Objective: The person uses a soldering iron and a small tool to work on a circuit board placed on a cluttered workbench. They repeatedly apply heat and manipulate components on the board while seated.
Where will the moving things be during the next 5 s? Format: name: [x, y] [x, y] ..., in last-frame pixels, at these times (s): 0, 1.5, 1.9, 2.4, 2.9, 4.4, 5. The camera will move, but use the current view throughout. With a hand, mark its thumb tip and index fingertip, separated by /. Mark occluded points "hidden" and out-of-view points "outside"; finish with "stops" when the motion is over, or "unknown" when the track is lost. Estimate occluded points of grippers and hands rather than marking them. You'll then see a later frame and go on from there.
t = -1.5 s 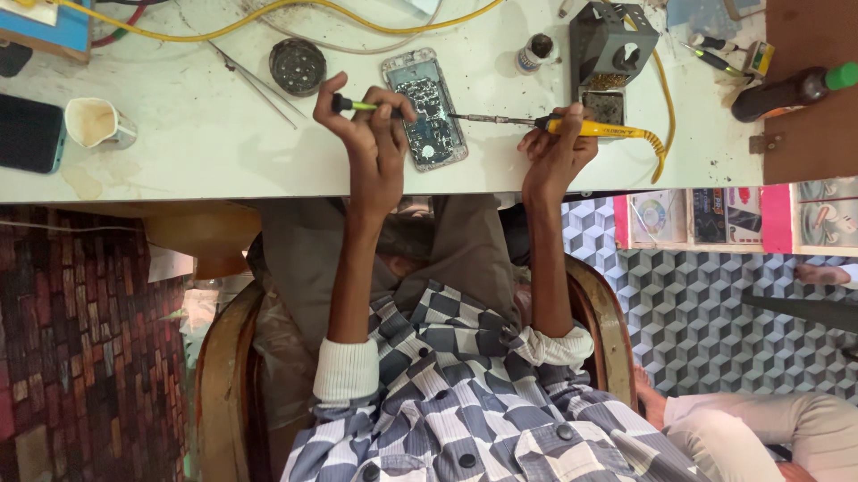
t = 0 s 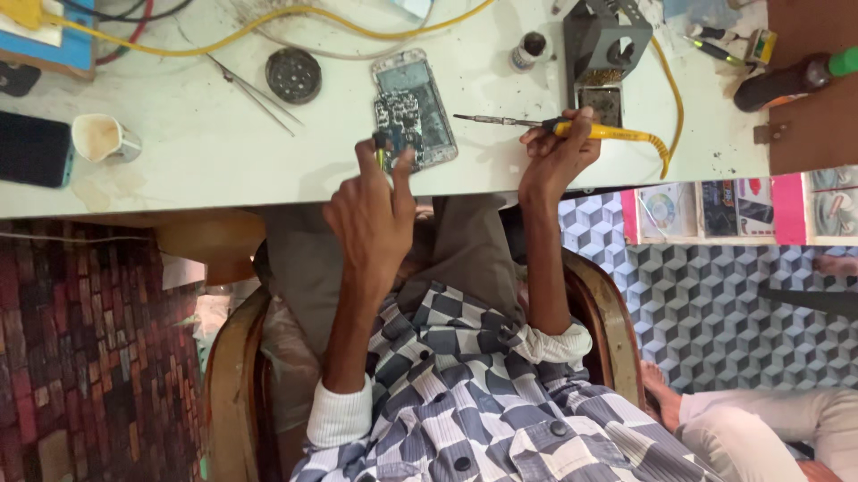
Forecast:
yellow soldering iron: [566, 129] [556, 130] [553, 131] [549, 127] [543, 124] [557, 135] [554, 131]
small green and black screwdriver: [382, 158] [408, 193] [349, 161] [347, 118] [370, 105] [389, 118] [389, 116]
phone circuit board: [398, 126] [419, 138] [438, 132] stops
left hand: [404, 158]/[379, 152] [404, 202]/[410, 167] [370, 161]/[351, 127] [350, 102]/[356, 87] [378, 100]/[383, 82] [384, 100]/[399, 114] [391, 104]/[402, 112]
right hand: [591, 111]/[565, 120] [574, 109]/[550, 122] [575, 113]/[547, 121] [571, 110]/[540, 117] [563, 106]/[536, 118] [583, 118]/[555, 130] [581, 114]/[550, 124]

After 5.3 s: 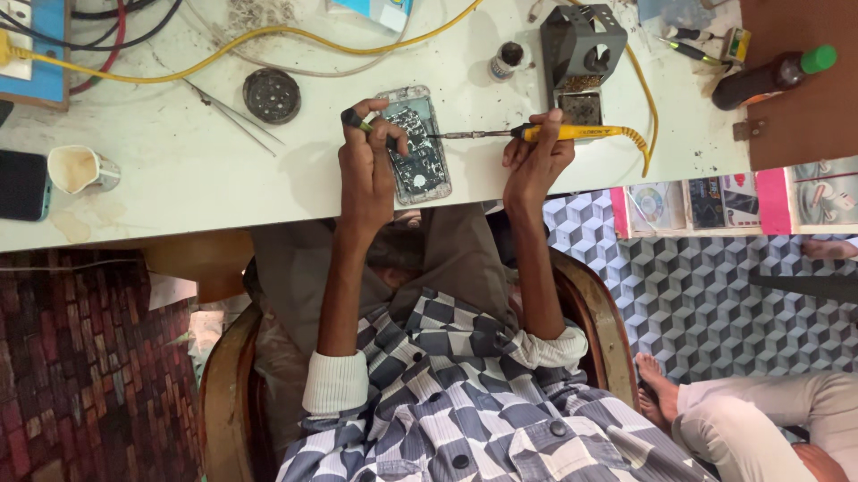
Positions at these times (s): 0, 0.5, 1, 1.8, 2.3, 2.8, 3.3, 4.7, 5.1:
small green and black screwdriver: [374, 133] [366, 121] [379, 117] [386, 117] [388, 117] [384, 119] [380, 114] [407, 170] [403, 166]
left hand: [381, 122]/[384, 105] [369, 112]/[370, 87] [379, 108]/[386, 89] [383, 110]/[394, 95] [386, 111]/[394, 96] [379, 110]/[391, 97] [376, 110]/[385, 99] [432, 179]/[387, 157] [431, 177]/[386, 147]

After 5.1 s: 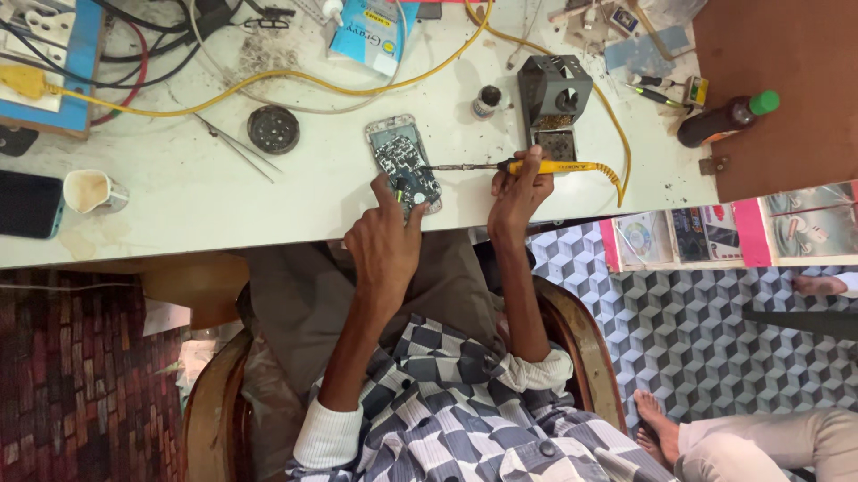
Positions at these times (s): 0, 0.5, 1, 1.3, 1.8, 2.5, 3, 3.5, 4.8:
small green and black screwdriver: [399, 195] [403, 195] [413, 197] [425, 195] [436, 206] [389, 177] [384, 150] [391, 162] [366, 169]
phone circuit board: [405, 170] [410, 169] [407, 167] [409, 162] [409, 163] [410, 166] [413, 169] [420, 179] [413, 184]
left hand: [425, 206]/[384, 178] [424, 209]/[386, 181] [430, 203]/[409, 187] [437, 199]/[417, 188] [435, 192]/[421, 186] [401, 167]/[387, 160] [399, 144]/[382, 143] [405, 173]/[387, 148] [392, 156]/[383, 172]
right hand: [540, 150]/[517, 160] [539, 148]/[517, 161] [543, 151]/[519, 161] [553, 152]/[526, 161] [560, 159]/[534, 168] stops

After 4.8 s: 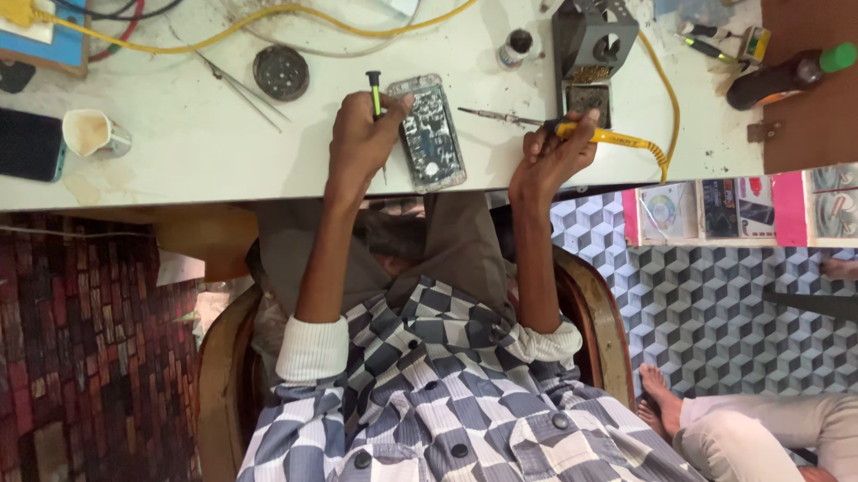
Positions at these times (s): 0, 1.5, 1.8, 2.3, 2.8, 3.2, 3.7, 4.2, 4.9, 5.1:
yellow soldering iron: [566, 130] [556, 129] [555, 127] [552, 123] stops
small green and black screwdriver: [378, 118] [399, 173] [399, 186] [353, 149] [387, 99] [382, 105] [372, 109] [377, 112] [363, 106] [374, 101]
phone circuit board: [429, 135] [406, 121] stops
opened silver phone chassis: [426, 134] [405, 116] stops
left hand: [407, 103]/[397, 123] [447, 157]/[444, 165] [438, 169]/[446, 174] [341, 120]/[343, 115] [388, 83]/[402, 80] [387, 97]/[400, 98] [370, 95]/[382, 95] [382, 107]/[389, 97] [356, 92]/[328, 59] [373, 94]/[350, 55]
right hand: [599, 116]/[569, 124] [588, 112]/[557, 124] [585, 110]/[555, 121] [582, 106]/[551, 117] [579, 107]/[548, 117] [579, 108]/[549, 120] [567, 104]/[542, 117] stops

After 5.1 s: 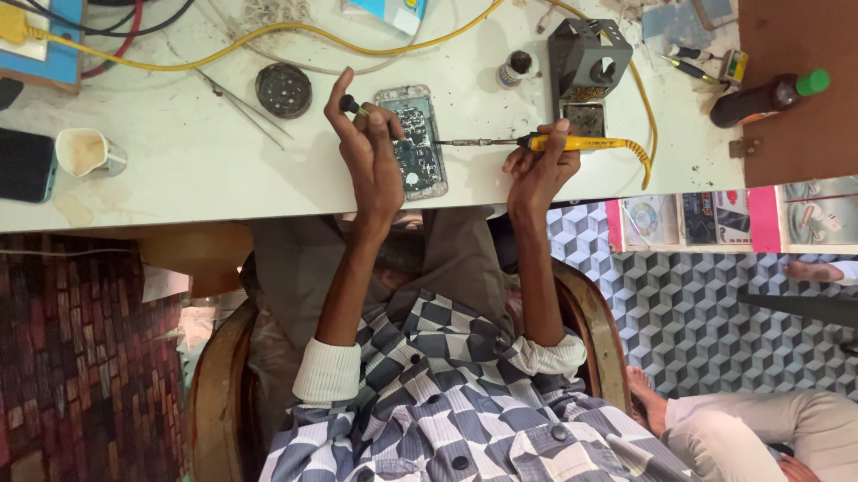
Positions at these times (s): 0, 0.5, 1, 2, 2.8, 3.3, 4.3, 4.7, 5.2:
left hand: [375, 113]/[351, 74] [386, 112]/[362, 68] [385, 117]/[332, 66] [386, 117]/[366, 83] [381, 116]/[363, 84] [377, 113]/[357, 82] stops
right hand: [566, 124]/[539, 137] [564, 123]/[539, 137] [564, 120]/[540, 131] [559, 117]/[536, 130] [556, 119]/[535, 134] [560, 118]/[539, 131] [555, 117]/[534, 132] stops

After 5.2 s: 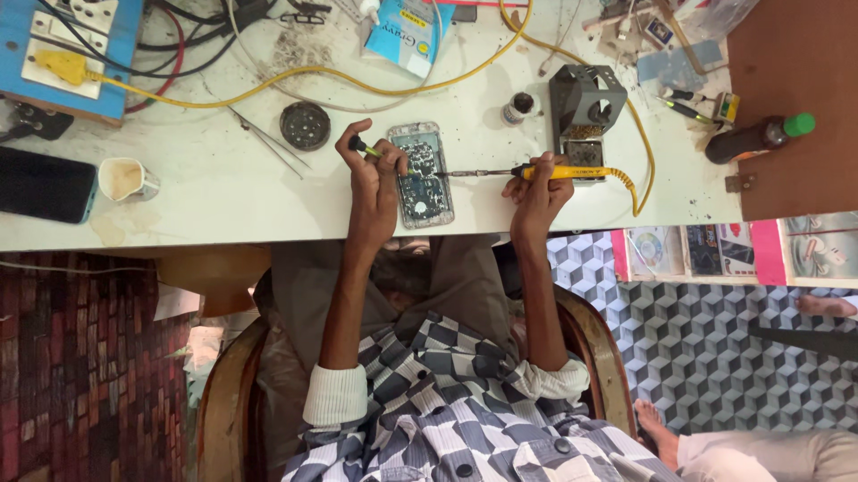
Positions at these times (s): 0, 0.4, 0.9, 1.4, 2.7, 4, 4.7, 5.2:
right hand: [551, 152]/[533, 168] [553, 153]/[535, 170] [556, 155]/[537, 168] [558, 153]/[535, 165] [560, 162]/[547, 170] [559, 155]/[542, 171] [564, 160]/[549, 172] [567, 160]/[548, 174]

